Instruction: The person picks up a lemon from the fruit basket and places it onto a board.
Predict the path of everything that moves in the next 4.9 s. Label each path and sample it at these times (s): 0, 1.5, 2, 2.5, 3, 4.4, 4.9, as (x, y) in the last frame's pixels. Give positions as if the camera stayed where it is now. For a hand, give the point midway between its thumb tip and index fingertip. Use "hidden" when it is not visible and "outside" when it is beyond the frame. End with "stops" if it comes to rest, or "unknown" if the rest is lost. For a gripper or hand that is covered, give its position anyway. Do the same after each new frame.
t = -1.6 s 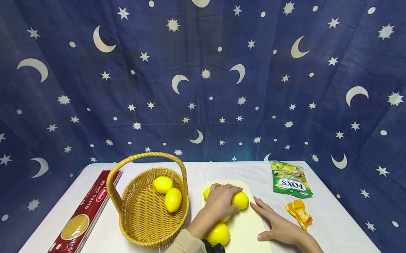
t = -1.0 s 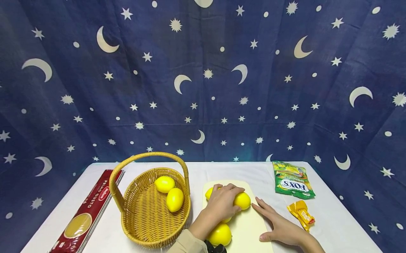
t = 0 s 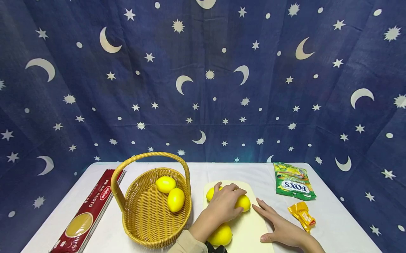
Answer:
left hand: (247, 202) (172, 188) (177, 198) (175, 198) (173, 202) (175, 202) (176, 201)

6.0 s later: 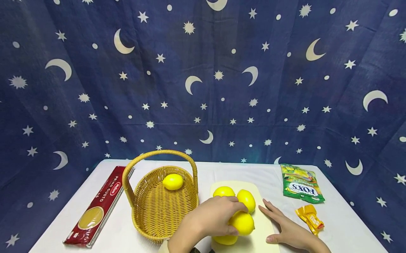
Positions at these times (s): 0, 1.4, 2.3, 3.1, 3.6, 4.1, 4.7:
yellow lemon: (242, 223) (253, 222) (253, 221) (249, 220) stops
left hand: (244, 226) (255, 224) (253, 222) (249, 215) (202, 198) (181, 180) (176, 178)

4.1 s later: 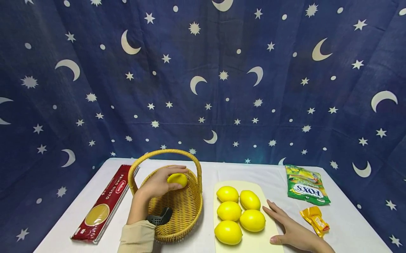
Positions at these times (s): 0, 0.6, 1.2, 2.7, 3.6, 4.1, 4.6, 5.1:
yellow lemon: (178, 181) (178, 181) (179, 186) (180, 191) (181, 190) (183, 198) (222, 213) (253, 229)
left hand: (185, 179) (180, 177) (179, 185) (183, 193) (183, 191) (186, 201) (225, 215) (256, 232)

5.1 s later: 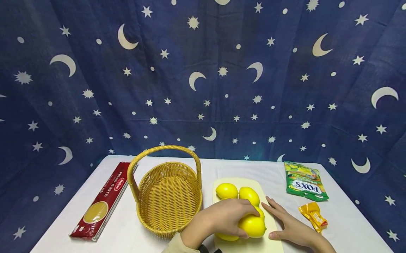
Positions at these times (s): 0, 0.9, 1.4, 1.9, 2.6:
yellow lemon: (252, 226) (256, 235) (256, 238) (260, 239) (260, 238)
left hand: (255, 229) (258, 239) stops

